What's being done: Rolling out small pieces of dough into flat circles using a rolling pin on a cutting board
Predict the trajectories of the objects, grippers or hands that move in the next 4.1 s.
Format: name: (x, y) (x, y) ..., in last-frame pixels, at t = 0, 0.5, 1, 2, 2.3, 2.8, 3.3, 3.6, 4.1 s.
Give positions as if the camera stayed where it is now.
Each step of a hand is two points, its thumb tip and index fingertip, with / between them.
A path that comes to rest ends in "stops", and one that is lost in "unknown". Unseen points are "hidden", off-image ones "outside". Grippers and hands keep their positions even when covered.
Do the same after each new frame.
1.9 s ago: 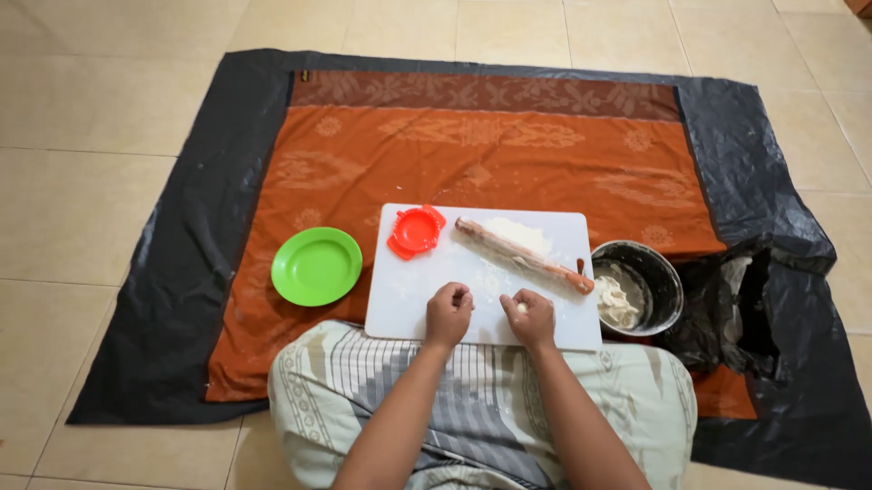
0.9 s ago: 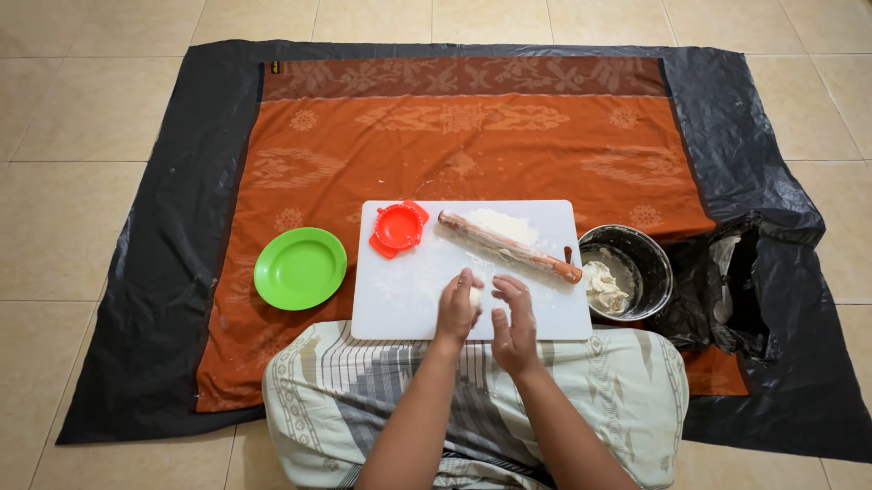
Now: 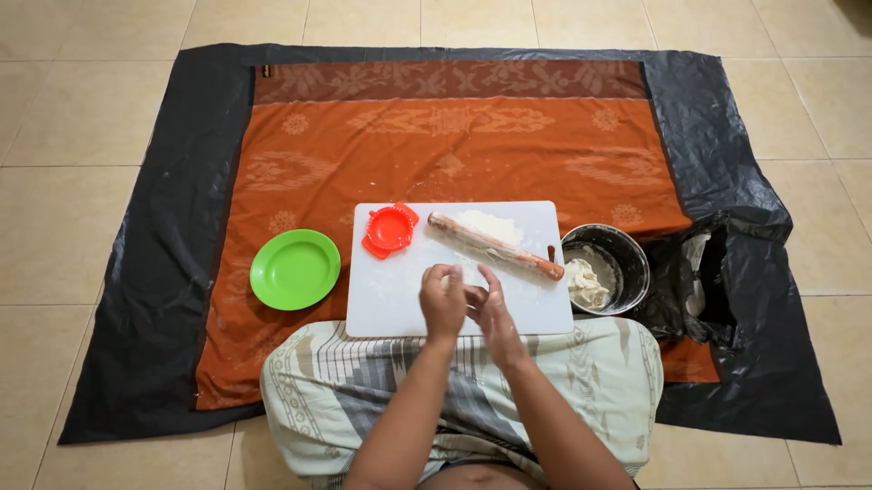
small piece of white dough: (447, 287) (464, 287) (504, 289) (502, 301) (484, 294) (457, 300) (516, 291) (472, 288) (463, 302)
left hand: (454, 269)/(459, 276) (458, 265)/(456, 265) (470, 284)/(472, 280) (470, 287)/(477, 285) (474, 286)/(473, 275) (452, 272)/(467, 294) (466, 285)/(470, 283) (482, 291)/(470, 277) (454, 273)/(474, 301)
right hand: (497, 293)/(480, 267) (472, 286)/(460, 288) (495, 280)/(493, 284) (476, 290)/(490, 301) (503, 278)/(499, 268) (492, 300)/(479, 288) (491, 278)/(511, 276) (498, 283)/(493, 267) (488, 293)/(479, 281)

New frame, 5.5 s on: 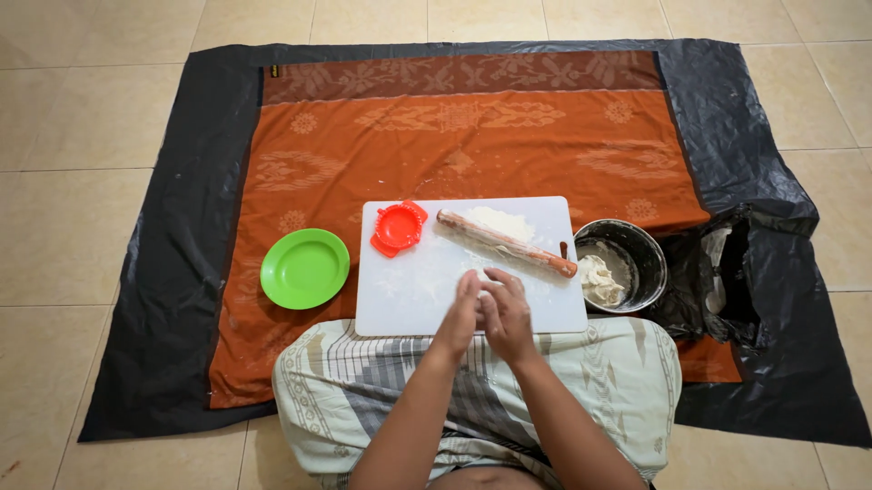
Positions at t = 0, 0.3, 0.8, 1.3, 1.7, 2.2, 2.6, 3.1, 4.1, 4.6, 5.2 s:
small piece of white dough: hidden hidden (446, 292) (477, 315) (462, 307) (446, 299) (444, 314) hidden hidden hidden hidden
left hand: (480, 271)/(480, 269) (469, 280)/(482, 279) (435, 271)/(450, 277) (447, 276)/(468, 282) (453, 286)/(470, 286) (438, 274)/(452, 287) (428, 276)/(454, 298) (475, 295)/(489, 296) (464, 295)/(482, 303) (427, 282)/(426, 279) (379, 281)/(404, 274)
right hand: (485, 294)/(477, 287) (500, 281)/(516, 301) (516, 288)/(495, 269) (496, 292)/(481, 283) (502, 288)/(502, 325) (495, 312)/(478, 285) (482, 315)/(469, 301) (530, 290)/(521, 328) (476, 320)/(474, 308) (452, 265)/(462, 262) (486, 313)/(483, 288)

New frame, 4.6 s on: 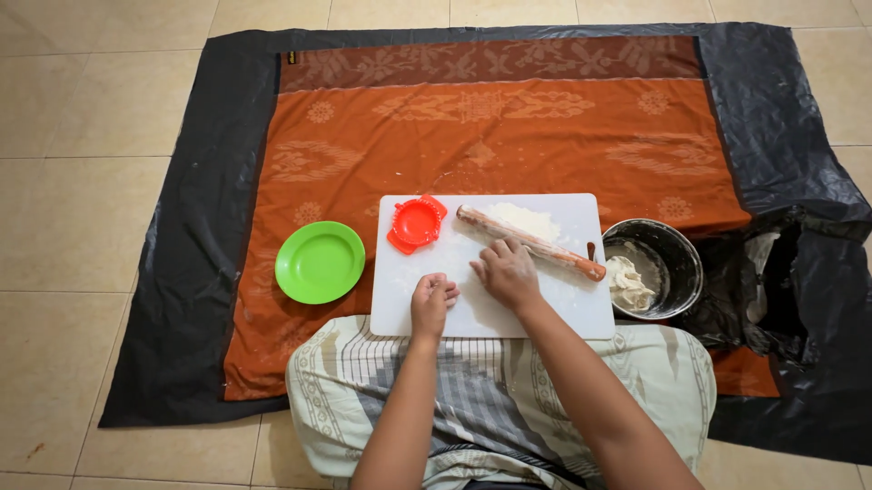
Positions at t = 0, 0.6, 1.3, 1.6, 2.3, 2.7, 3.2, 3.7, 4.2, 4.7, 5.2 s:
floury wooden rolling pin: (531, 242) (531, 242) (528, 237) (517, 245) (520, 257) (521, 259) (506, 271) (509, 265) (509, 282) (508, 256) (510, 280)
left hand: (445, 279)/(445, 276) (396, 278)/(422, 271) (406, 280)/(424, 273) (440, 287)/(423, 269) (479, 278)/(473, 259) (484, 277)/(478, 254) (470, 283)/(457, 262) (477, 255)/(476, 217) (482, 285)/(471, 250) (484, 238)/(461, 204) (488, 277)/(480, 235)
right hand: (473, 263)/(483, 259) (506, 314)/(505, 288) (546, 263)/(559, 238) (546, 267)/(550, 245) (489, 283)/(501, 250) (481, 295)/(497, 257) (530, 287)/(549, 274) (535, 250)/(553, 242) (533, 286)/(552, 260) (531, 247)/(550, 228) (526, 262)/(544, 249)

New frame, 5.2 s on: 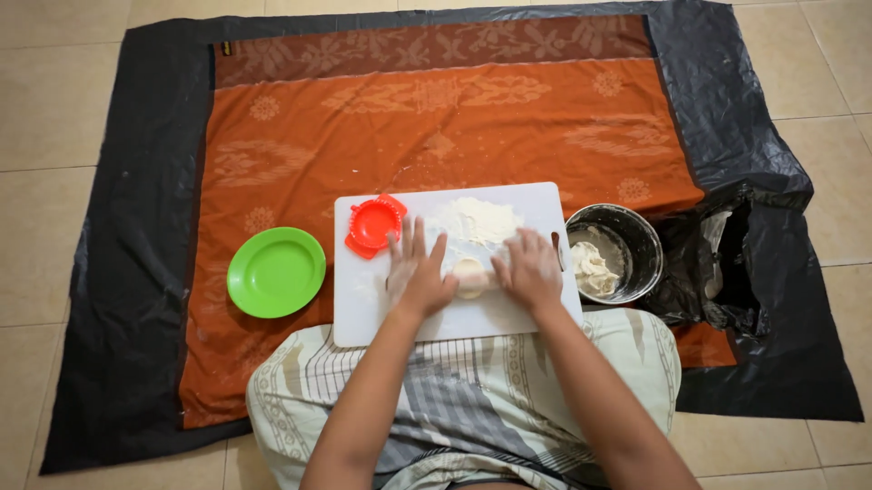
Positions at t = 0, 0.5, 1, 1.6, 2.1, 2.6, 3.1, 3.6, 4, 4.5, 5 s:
floury wooden rolling pin: (474, 280) (473, 288) (471, 261) (475, 288) (471, 269) (474, 265) (475, 284) (503, 230) stops
left hand: (453, 277)/(442, 234) (452, 278)/(431, 247) (447, 232)/(420, 201) (454, 287)/(426, 258) (448, 253)/(425, 225) (452, 247)/(428, 224) (460, 297)/(439, 262) (478, 290)/(473, 272) (469, 272)/(465, 254) (482, 283)/(470, 266) (483, 284)/(472, 265)
right hand: (491, 257)/(508, 243) (494, 277)/(508, 252) (484, 222)/(503, 207) (497, 279)/(510, 261) (490, 246)/(509, 232) (492, 236)/(512, 220) (499, 303)/(509, 273) (529, 260)/(547, 243) stops

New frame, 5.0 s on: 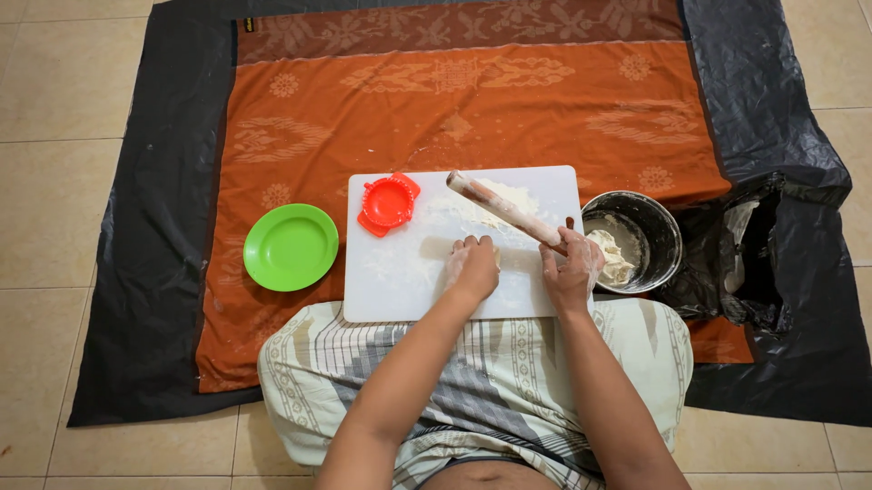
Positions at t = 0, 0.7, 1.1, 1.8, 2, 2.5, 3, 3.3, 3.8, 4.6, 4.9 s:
small piece of white dough: (485, 257) (452, 274) (464, 266) (464, 266) (464, 266) (464, 266) (464, 266) (464, 266) (464, 266) (464, 266) (425, 270)
left hand: (496, 268)/(485, 249) (465, 283)/(460, 278) (487, 246)/(480, 210) (542, 312)/(522, 262) (530, 295)/(483, 255) (531, 289)/(481, 252) (525, 276)/(470, 243) (552, 293)/(537, 249) (503, 253)/(454, 230) (512, 314)/(501, 274) (435, 282)/(418, 254)

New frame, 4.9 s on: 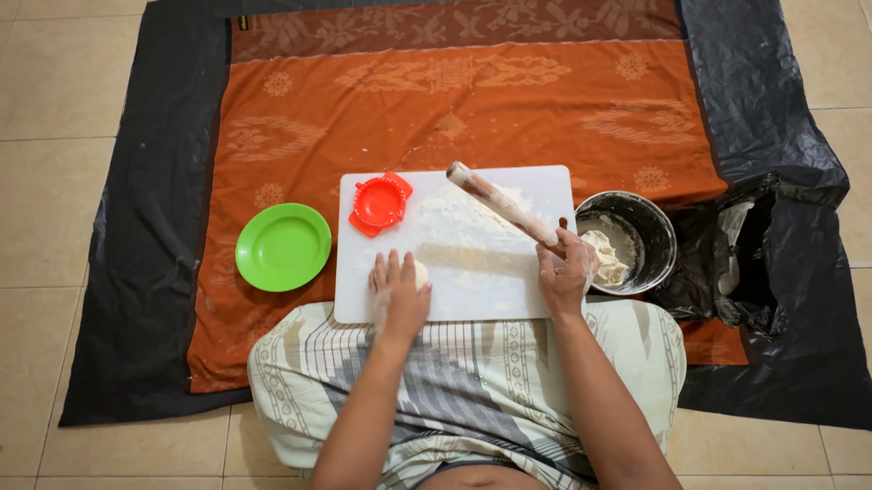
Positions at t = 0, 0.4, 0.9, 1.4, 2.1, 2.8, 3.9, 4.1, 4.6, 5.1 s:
small piece of white dough: (407, 276) (449, 245) (464, 278) (468, 275) (471, 268) stops
floury wooden rolling pin: (514, 215) (516, 215) (509, 220) (504, 225) (498, 229) (485, 251) (478, 263) (477, 246) (475, 272) (475, 263)
left hand: (429, 283)/(411, 255) (475, 249)/(462, 230) (473, 296)/(472, 280) (510, 315)/(480, 270) (523, 313)/(487, 266) (439, 282)/(431, 259) (443, 256)/(422, 225) (443, 223)/(421, 192) (449, 280)/(417, 243) (450, 267)/(426, 230)
right hand: (538, 245)/(558, 232) (538, 245)/(560, 233) (532, 248)/(552, 233) (527, 250)/(546, 234) (523, 252)/(540, 236) (514, 265)/(527, 249) (510, 255)/(525, 234) (503, 224)/(524, 207) (499, 271)/(524, 255) (499, 267)/(521, 236)

